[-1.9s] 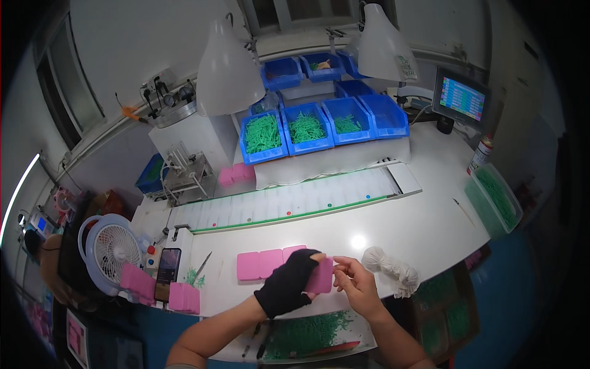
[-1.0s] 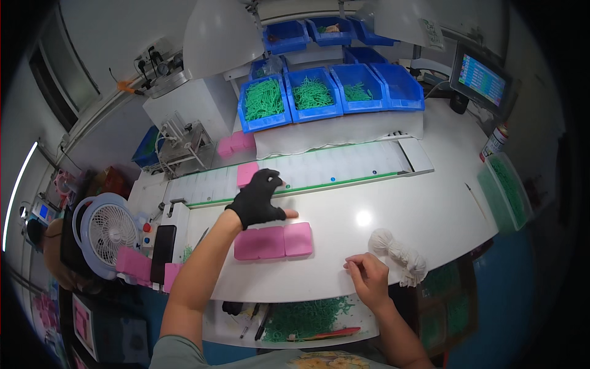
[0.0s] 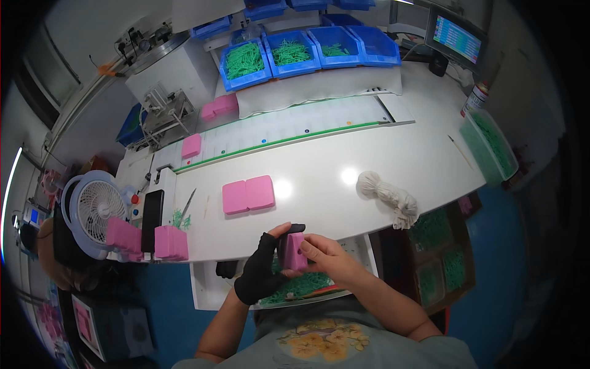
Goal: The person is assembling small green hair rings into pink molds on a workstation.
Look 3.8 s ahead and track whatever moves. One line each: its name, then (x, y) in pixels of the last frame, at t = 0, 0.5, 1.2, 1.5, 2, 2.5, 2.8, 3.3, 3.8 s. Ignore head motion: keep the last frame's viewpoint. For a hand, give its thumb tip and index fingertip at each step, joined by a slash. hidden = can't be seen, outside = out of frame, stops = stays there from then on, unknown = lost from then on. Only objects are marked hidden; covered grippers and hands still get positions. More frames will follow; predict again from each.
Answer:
pink rubber mold: (293, 252) (304, 241) (304, 224) (313, 229) (311, 242) (290, 257) (292, 261) (292, 267) (287, 275)
pink and yellow mold insert: hidden hidden hidden hidden (310, 242) (299, 256) (301, 258) (296, 263) (291, 269)
left hand: (302, 274)/(286, 224) (302, 248)/(293, 231) (305, 247)/(289, 224) (306, 244)/(294, 223) (308, 272)/(305, 235) (303, 276)/(283, 241) (305, 277)/(287, 244) (294, 277)/(291, 253) (302, 298)/(280, 258)
right hand: (301, 244)/(291, 241) (314, 240)/(303, 238) (308, 236)/(307, 221) (310, 240)/(315, 223) (318, 238)/(309, 229) (307, 254)/(302, 253) (305, 257)/(302, 257) (303, 264)/(298, 261) (303, 261)/(295, 262)

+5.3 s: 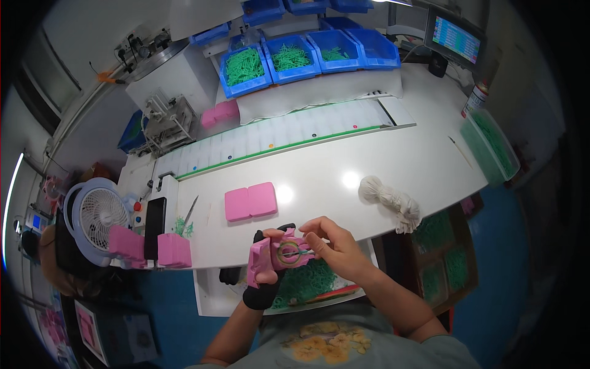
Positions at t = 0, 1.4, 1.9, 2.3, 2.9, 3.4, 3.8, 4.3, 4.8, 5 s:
pink rubber mold: (277, 256) (268, 243) (288, 236) (285, 229) stops
green ring: (291, 252) (290, 241) (316, 229) (303, 248) stops
pink and yellow mold insert: (289, 252) (287, 241) (317, 231) (307, 248) stops
left hand: (263, 284)/(284, 234) (248, 264)/(277, 225) (307, 251)/(265, 218) (311, 257)/(303, 240) (310, 259)/(302, 245) (308, 259)/(303, 246) stops
right hand: (300, 245)/(300, 239) (308, 233)/(303, 239) (329, 232)/(321, 224) (318, 249)/(309, 240) (317, 250)/(309, 239) (320, 248)/(312, 241) (320, 249)/(312, 241) (321, 248)/(313, 242) stops

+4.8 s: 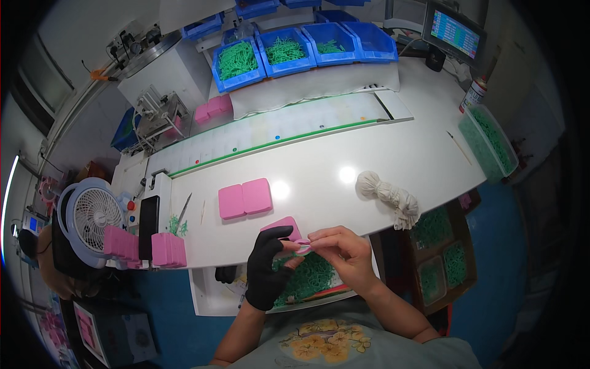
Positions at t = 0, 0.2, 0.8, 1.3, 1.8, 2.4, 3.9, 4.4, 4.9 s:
pink and yellow mold insert: (303, 245) (304, 245) (304, 255) (301, 254) (299, 253) (305, 257) (331, 218) (338, 213) (338, 213)
left hand: (302, 259)/(297, 247) (301, 260)/(298, 246) (305, 256)/(305, 249) (295, 247)/(298, 248) (292, 249)/(298, 250) (296, 249)/(304, 252) (288, 243)/(284, 238) (305, 264)/(301, 254) (303, 264)/(301, 257)
right hand: (318, 251)/(313, 245) (318, 249)/(313, 244) (315, 248)/(311, 242) (310, 255)/(308, 253) (311, 256)/(306, 254) (311, 250)/(313, 247) (324, 223)/(332, 217) (306, 254)/(313, 253) (308, 257)/(314, 255)

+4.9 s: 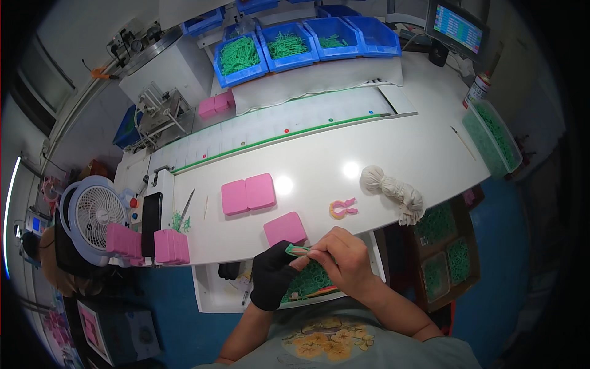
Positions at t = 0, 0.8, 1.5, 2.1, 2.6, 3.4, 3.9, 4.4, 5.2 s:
left hand: (307, 260)/(305, 253) (299, 252)/(297, 248) (303, 254)/(299, 248) (303, 256)/(300, 249) (305, 256)/(292, 232) (296, 249)/(296, 241) (298, 251)/(298, 243) unknown
right hand: (312, 252)/(318, 251) (313, 254)/(318, 250) (305, 259)/(304, 254) (305, 261)/(307, 255) (307, 256)/(313, 251) (301, 265)/(307, 261) (305, 261)/(310, 256) (306, 257)/(311, 252) (314, 254)/(317, 250)

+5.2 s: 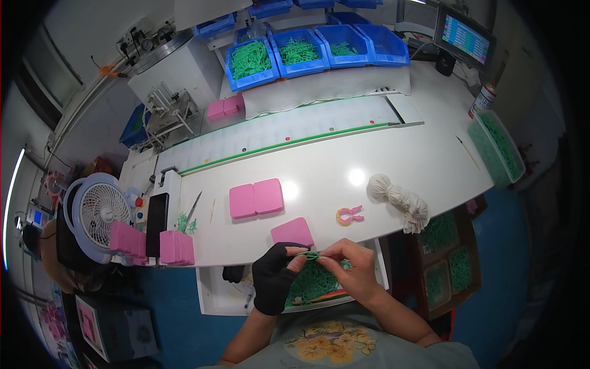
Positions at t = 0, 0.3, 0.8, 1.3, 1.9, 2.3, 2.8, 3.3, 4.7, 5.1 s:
pink rubber mold: (292, 233) (292, 233) (292, 233) (292, 233) (297, 236) (280, 238) (269, 238) (294, 237) (282, 244) (297, 246)
green ring: (310, 256) (310, 255) (332, 246) (428, 249) hidden hidden hidden hidden hidden hidden
pink and yellow mold insert: (349, 216) (349, 216) (349, 216) (349, 216) (349, 216) (349, 216) (349, 216) (349, 216) (295, 240) (307, 242)
white tied cloth pouch: (399, 201) (399, 201) (399, 201) (399, 201) (389, 198) (309, 239) (325, 222) (388, 186) (401, 196) (401, 196)
left hand: (303, 258)/(304, 251) (303, 258)/(304, 251) (282, 244)/(289, 242) (266, 235)/(264, 226) (296, 251)/(291, 223) (300, 252)/(277, 225) (232, 216)/(271, 212) (306, 253)/(286, 224) (282, 235)/(269, 228) (297, 239)/(283, 229)
right hand: (321, 260)/(324, 255) (321, 259)/(325, 255) (346, 250)/(349, 248) (435, 255)/(434, 255) (395, 210)/(395, 191) (324, 253)/(310, 240) (329, 242)/(323, 223) (395, 200)/(391, 183) (301, 253)/(302, 236) (306, 250)/(309, 234)

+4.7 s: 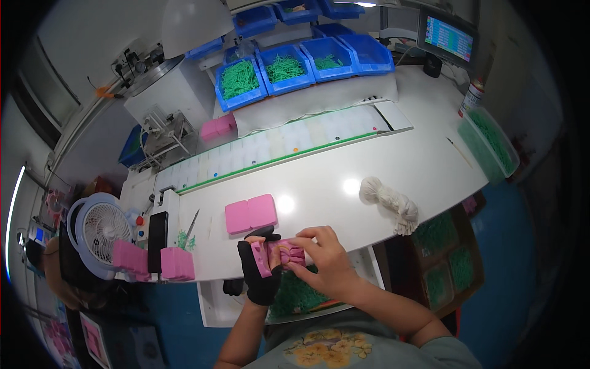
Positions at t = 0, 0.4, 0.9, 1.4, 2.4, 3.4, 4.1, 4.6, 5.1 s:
pink rubber mold: (277, 256) (291, 257) (290, 262) (290, 261) (293, 261) (289, 262) (290, 257) (288, 257) (296, 264)
pink and yellow mold insert: (289, 252) (301, 253) (297, 261) (299, 262) hidden hidden hidden hidden hidden
left hand: (277, 248)/(264, 241) (290, 250)/(276, 242) (290, 254)/(278, 240) (286, 247)/(279, 239) (292, 255)/(282, 241) (289, 254)/(276, 240) (296, 253)/(276, 236) (295, 256)/(269, 239) (298, 270)/(290, 257)
right hand: (295, 264)/(295, 247) (300, 261)/(302, 246) (300, 254)/(305, 253) (310, 248)/(307, 256) (301, 254)/(307, 252) (302, 261)/(306, 249) (307, 257)/(303, 247) (306, 259)/(303, 244) (306, 273)/(304, 257)

